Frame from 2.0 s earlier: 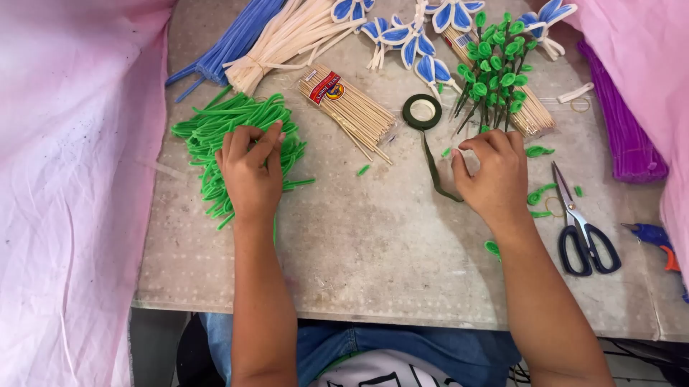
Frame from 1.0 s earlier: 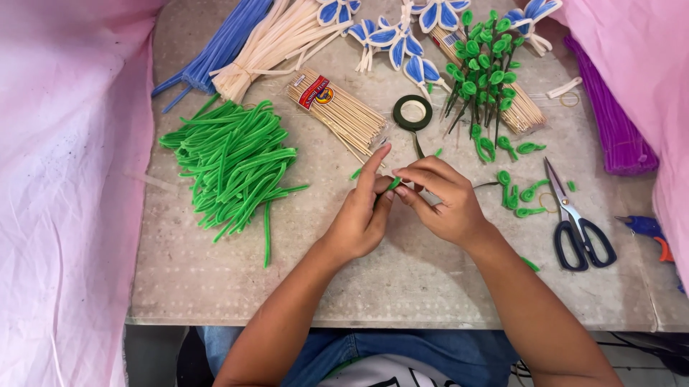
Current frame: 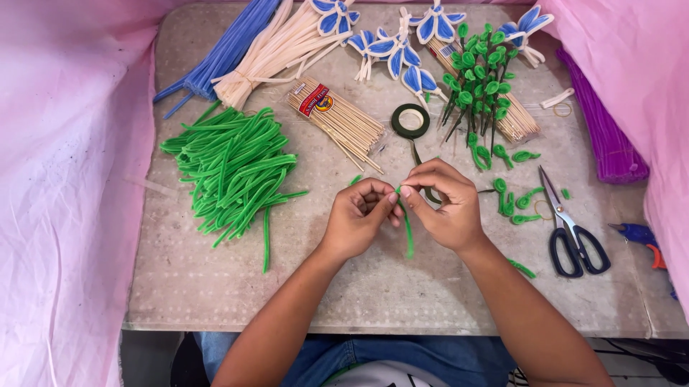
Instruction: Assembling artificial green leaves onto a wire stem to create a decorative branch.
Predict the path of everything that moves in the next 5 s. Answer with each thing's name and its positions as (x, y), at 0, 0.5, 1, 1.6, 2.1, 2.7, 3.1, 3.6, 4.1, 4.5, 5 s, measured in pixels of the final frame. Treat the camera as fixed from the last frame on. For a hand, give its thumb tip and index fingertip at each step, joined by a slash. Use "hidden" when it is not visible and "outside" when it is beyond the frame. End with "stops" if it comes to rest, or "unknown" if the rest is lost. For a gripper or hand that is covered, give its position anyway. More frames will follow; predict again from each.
green pipe cleaner: (405, 213) (395, 194) (418, 205) (394, 195) (393, 195) (389, 209) (413, 206) (394, 206) (394, 202) (398, 199) (392, 194)
left hand: (396, 196)/(399, 197) (388, 186)/(391, 188) (388, 191)/(386, 211) (394, 199)/(396, 198) (391, 198)/(392, 200) (383, 210)/(380, 213) (389, 199)/(376, 221) (389, 192)/(386, 224) (390, 195)/(385, 213) (392, 196)/(393, 214) (382, 194)/(390, 193)
right hand: (401, 186)/(403, 183) (400, 190)/(397, 189) (393, 201)/(390, 200) (405, 196)/(400, 199) (404, 197)/(398, 197) (396, 208)/(392, 212) (400, 203)/(394, 209) (405, 202)/(401, 209) (404, 205)/(400, 211) (407, 201)/(402, 205) (404, 194)/(395, 195)

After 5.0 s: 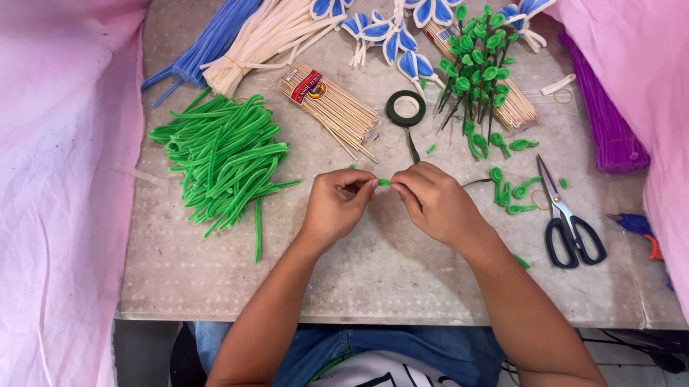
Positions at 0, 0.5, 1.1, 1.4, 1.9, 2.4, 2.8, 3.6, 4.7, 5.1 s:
green pipe cleaner: (384, 183) (388, 191) (391, 204) (402, 177) (398, 179) (395, 174) (399, 174) (401, 178) (376, 196) (383, 188)
left hand: (375, 183)/(383, 182) (380, 192)/(387, 189) (379, 182)/(384, 186) (376, 184)/(385, 187) (386, 191)/(389, 184) (385, 183)/(391, 178) (388, 189)/(394, 186) (384, 177)/(386, 173) (373, 205)/(373, 210) (387, 201)/(389, 205)
right hand: (397, 182)/(387, 183) (395, 180)/(390, 181) (391, 198)/(387, 198) (386, 187)/(387, 183) (398, 190)/(401, 191) (396, 176)/(400, 167) (393, 182)/(395, 176) (389, 185)/(389, 183) (383, 198)/(380, 199) (384, 187)/(383, 190)

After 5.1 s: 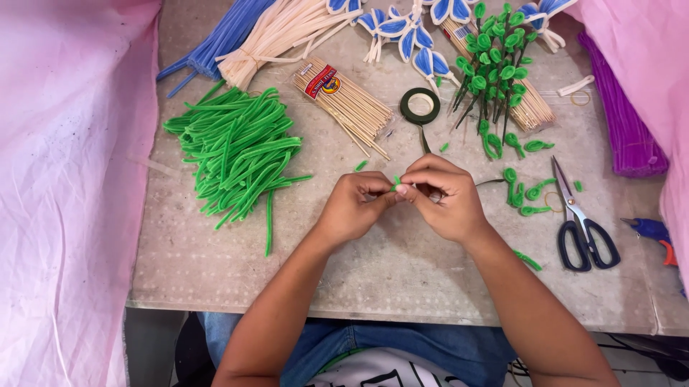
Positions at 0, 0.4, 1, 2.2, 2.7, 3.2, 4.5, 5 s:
green pipe cleaner: (396, 183) (389, 203) (394, 223) (384, 208) (381, 203) (389, 201) (382, 193) (380, 184)
left hand: (399, 196)/(402, 201) (395, 217)/(396, 221) (396, 239)/(395, 238) (379, 212)/(378, 213) (375, 209)/(374, 209) (379, 215)/(375, 213) (374, 201)/(373, 202) (377, 192)/(377, 194)
right hand: (398, 182)/(397, 185) (392, 201)/(388, 205) (402, 218)/(395, 221) (489, 370)/(448, 350) unknown

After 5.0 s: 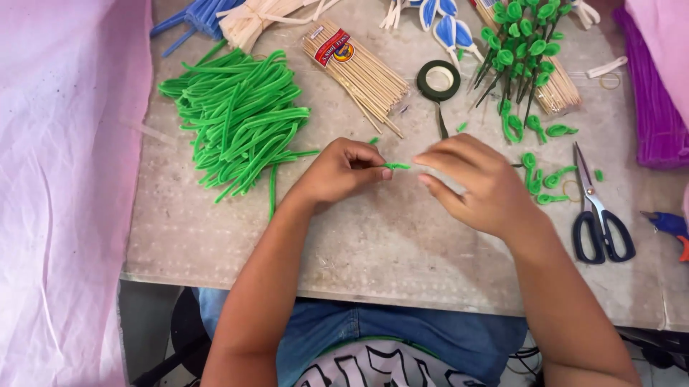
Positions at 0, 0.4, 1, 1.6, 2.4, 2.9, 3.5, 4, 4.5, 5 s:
green pipe cleaner: (395, 167) (395, 168) (433, 143) (519, 151) stops
green pipe cleaner: hidden hidden hidden hidden (332, 93) (447, 170) (436, 167) (429, 165) stops
left hand: (390, 175)/(389, 178) (394, 178)/(396, 182) (386, 144)/(382, 141) (306, 123)/(304, 112) (328, 105)/(338, 99) (442, 166)/(440, 188) (430, 167)/(435, 169) (425, 164)/(428, 158) (423, 166)/(420, 163) (424, 163)/(425, 158)
right hand: (420, 173)/(417, 160) (400, 167)/(403, 168) (448, 148)/(446, 148) (507, 144)/(516, 127) (467, 148)/(471, 141) (450, 163)/(450, 150) (446, 160)/(448, 162) (440, 159)/(439, 157) (428, 171)/(430, 168) (438, 171)/(434, 165)

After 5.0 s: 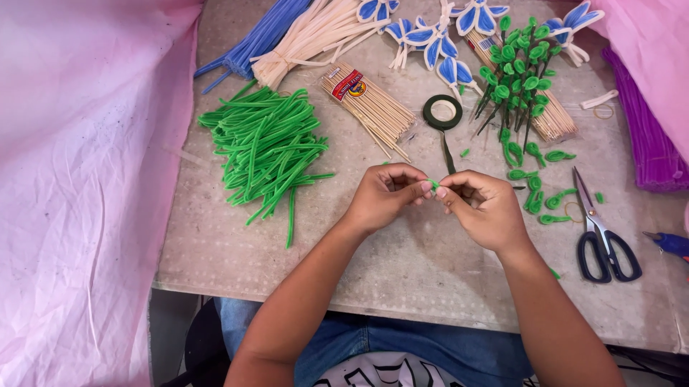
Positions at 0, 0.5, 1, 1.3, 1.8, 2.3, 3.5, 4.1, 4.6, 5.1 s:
green pipe cleaner: (434, 185) (428, 190) (456, 202) (431, 192) (428, 189) (434, 207) (452, 171) (443, 178) (450, 195) (455, 182)
left hand: (429, 184)/(429, 181) (419, 179)/(421, 201) (428, 193)/(415, 209) (426, 184)/(424, 200) (415, 186)/(420, 185) (426, 191)/(429, 186) (443, 183)/(442, 175) (433, 200)/(430, 204) (422, 200)/(425, 201) (460, 190)/(459, 178)
right hand: (441, 192)/(438, 187) (441, 191)/(438, 194) (435, 197)/(435, 205) (441, 193)/(438, 199) (440, 192)/(434, 192) (429, 197)/(427, 202) (443, 181)/(445, 180) (437, 190)/(437, 189) (432, 202)/(434, 200) (447, 181)/(449, 183)

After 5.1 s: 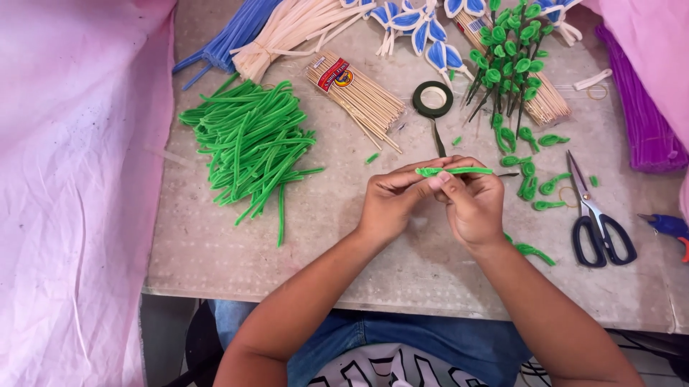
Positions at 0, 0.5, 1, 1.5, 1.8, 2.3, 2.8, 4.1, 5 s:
green pipe cleaner: (447, 171) (436, 166) (422, 181) (434, 168) (424, 178) (415, 186) (408, 200) (407, 190) (412, 177)
left hand: (452, 180)/(451, 167) (425, 168)/(422, 171) (411, 190)/(412, 196) (432, 178)/(438, 178) (427, 194)/(431, 197) (418, 207)/(419, 207) (408, 212)/(412, 212) (402, 196)/(406, 192) (401, 184)/(411, 180)
right hand: (439, 171)/(441, 172) (445, 167)/(443, 165) (423, 185)/(424, 190) (432, 169)/(433, 178) (421, 178)/(416, 175) (418, 188)/(413, 189) (413, 195)/(409, 200) (408, 193)/(414, 210) (429, 190)/(425, 200)

